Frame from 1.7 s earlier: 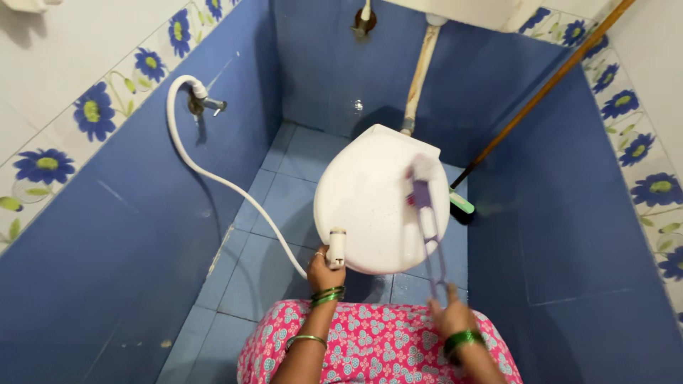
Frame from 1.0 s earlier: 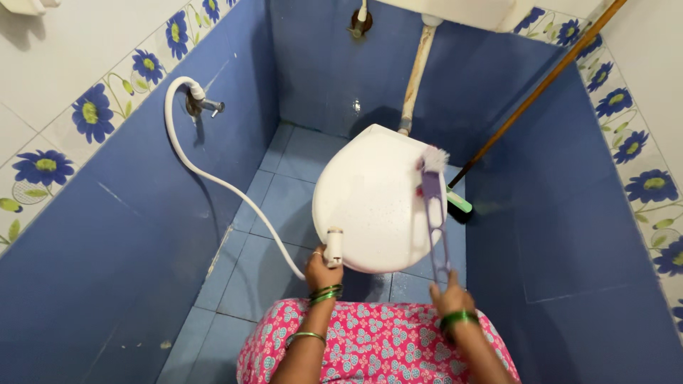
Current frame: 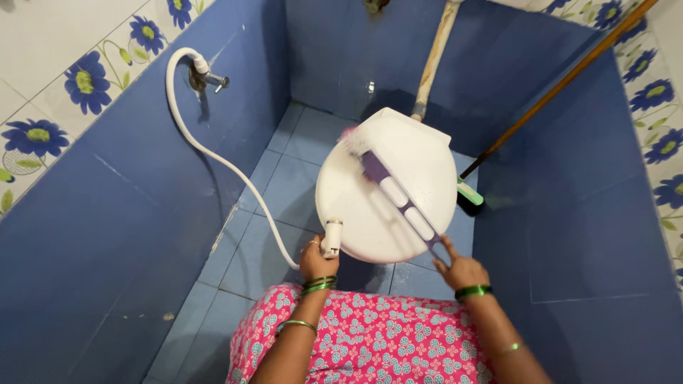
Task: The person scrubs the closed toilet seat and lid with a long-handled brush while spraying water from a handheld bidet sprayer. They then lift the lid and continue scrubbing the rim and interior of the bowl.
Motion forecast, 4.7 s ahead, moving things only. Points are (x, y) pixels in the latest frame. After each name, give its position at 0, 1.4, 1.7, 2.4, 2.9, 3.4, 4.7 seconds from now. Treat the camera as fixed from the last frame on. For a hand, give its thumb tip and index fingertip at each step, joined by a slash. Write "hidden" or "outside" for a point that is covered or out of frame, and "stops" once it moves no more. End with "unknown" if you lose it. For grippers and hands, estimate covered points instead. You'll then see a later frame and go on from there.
purple long-handled toilet brush: (396, 195) (386, 227) (454, 240) (406, 230) (392, 202) (435, 168) (369, 198)
right hand: (436, 262)/(447, 237) (450, 285)/(448, 257) (501, 308)/(508, 276) (472, 284)/(471, 254) (440, 264)/(444, 237) (439, 234)/(458, 216) (407, 266)/(415, 239)

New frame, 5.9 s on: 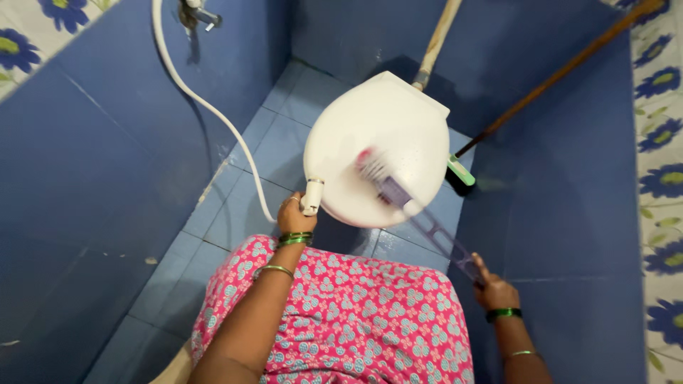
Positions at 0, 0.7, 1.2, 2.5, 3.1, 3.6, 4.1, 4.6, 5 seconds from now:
purple long-handled toilet brush: (422, 219) (413, 204) (375, 153) (436, 210) (405, 214) (385, 205) (435, 210) (372, 150) (453, 204)
right hand: (473, 284)/(475, 250) (457, 259)/(468, 234) (407, 219)/(419, 195) (476, 266)/(481, 282) (463, 268)/(471, 267) (443, 264)/(451, 259) (459, 280)/(470, 279) (431, 204)/(437, 205) (454, 271)/(469, 277)

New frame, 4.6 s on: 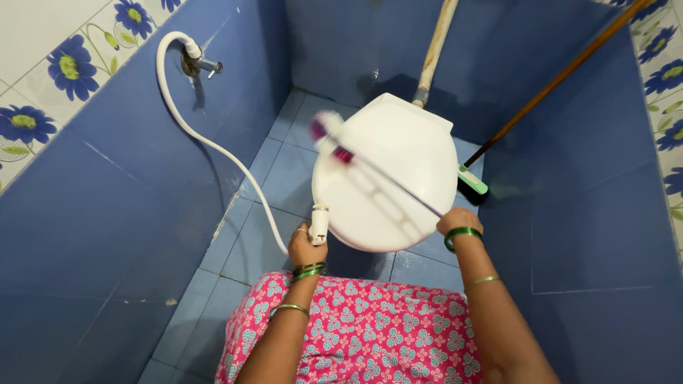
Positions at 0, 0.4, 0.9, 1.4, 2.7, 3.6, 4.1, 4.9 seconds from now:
purple long-handled toilet brush: (380, 172) (469, 219) (459, 185) (404, 230) (479, 230) (464, 218) (398, 234) (420, 236)
right hand: (446, 223)/(452, 222) (478, 289)/(495, 294) (466, 257)/(477, 258) (482, 275)/(486, 274) (535, 299)/(541, 298) (510, 284)/(515, 283) (473, 274)/(477, 270) (475, 287)/(482, 285)

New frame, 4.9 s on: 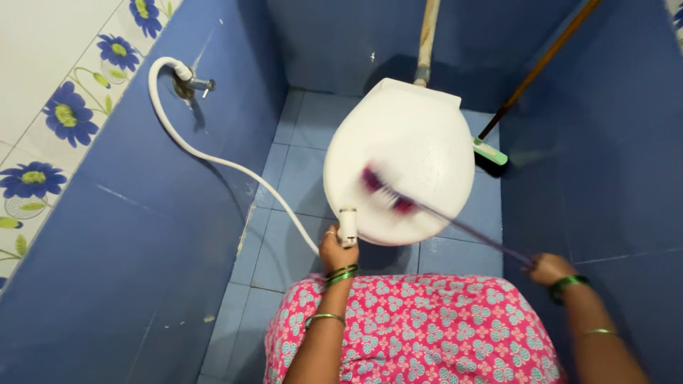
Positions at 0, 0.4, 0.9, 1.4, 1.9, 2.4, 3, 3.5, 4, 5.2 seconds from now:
purple long-handled toilet brush: (448, 219) (421, 155) (490, 196) (468, 242) (477, 239) (422, 206) (405, 186) (447, 188) (464, 177) (474, 166)
white bidet sprayer with hose: (347, 231) (351, 235) (344, 243) (348, 257) (350, 255) (359, 255) (357, 247) (362, 241) (355, 239) (368, 210)
left hand: (349, 233)/(341, 224) (353, 239)/(345, 228) (345, 247)/(338, 237) (361, 256)/(345, 253) (361, 254)/(345, 251) (359, 258)/(351, 250) (356, 253)/(349, 243) (360, 251)/(356, 241) (347, 248)/(346, 241) (360, 221)/(357, 215)
right hand: (514, 264)/(521, 262) (468, 230)/(472, 230) (561, 267)/(565, 261) (582, 284)/(576, 277) (581, 284)/(572, 276) (514, 249)/(510, 245) (435, 259)/(439, 256) (427, 258)/(432, 264) (445, 246)/(448, 242) (473, 227)/(470, 236)

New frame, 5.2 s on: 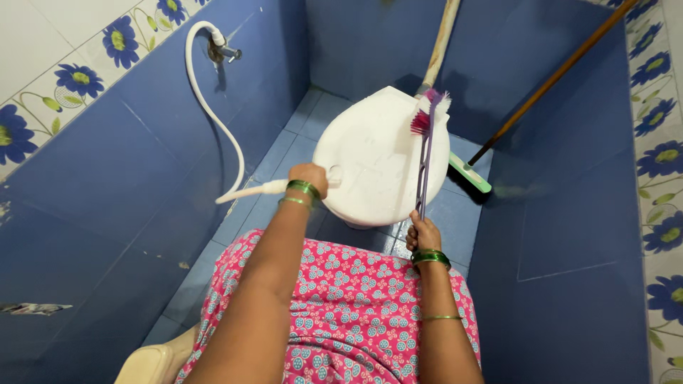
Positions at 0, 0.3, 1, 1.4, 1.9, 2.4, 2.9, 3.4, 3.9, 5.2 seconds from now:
purple long-handled toilet brush: (426, 158) (419, 170) (436, 171) (436, 171) (492, 219) (472, 239) (479, 234) (486, 231) (486, 226) (485, 269)
white bidet sprayer with hose: (329, 179) (326, 207) (373, 205) (345, 203) (337, 205) (316, 224) (313, 221) (314, 219) (313, 221) (315, 224)
left hand: (318, 186)/(318, 182) (317, 211)/(317, 207) (364, 208)/(364, 205) (333, 212)/(334, 206) (331, 211)/(326, 204) (309, 226)/(307, 215) stops
right hand: (415, 211)/(412, 220) (403, 231)/(407, 228) (411, 224)/(415, 222) (414, 223)/(418, 223) (503, 285)/(530, 273) (499, 309)/(518, 283) (511, 307)/(527, 277) (506, 302)/(526, 277) (497, 299)/(516, 275) (552, 359)/(555, 315)

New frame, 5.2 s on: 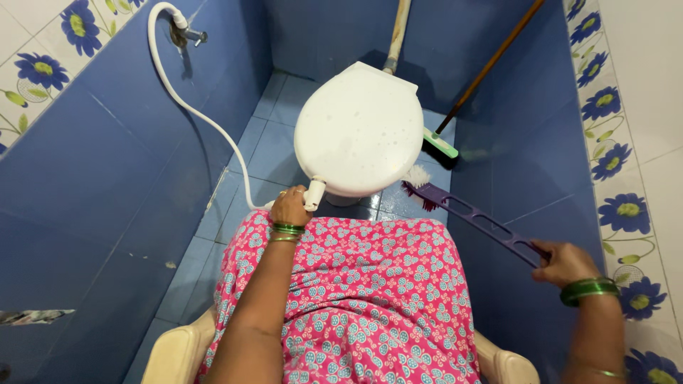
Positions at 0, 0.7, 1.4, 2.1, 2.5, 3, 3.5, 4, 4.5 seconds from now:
purple long-handled toilet brush: (473, 215) (495, 182) (469, 96) (370, 121) (376, 113) (370, 112) (366, 116) (357, 116) (395, 130)
white bidet sprayer with hose: (313, 197) (314, 193) (306, 181) (298, 168) (300, 165) stops
white toilet lid: (360, 130) (375, 83) outside outside stops
left hand: (307, 203)/(304, 190) (310, 202)/(304, 191) (304, 186)/(295, 174) (300, 171)/(291, 165) (300, 169)/(292, 161) (303, 171)/(293, 162) stops
right hand: (537, 279)/(535, 244) (543, 275)/(556, 242) (473, 159)/(488, 144) (383, 174)/(399, 161) (386, 165)/(401, 153) (382, 165)/(396, 155) (376, 171)/(391, 161) (365, 169)/(379, 158) (372, 185)/(396, 181)

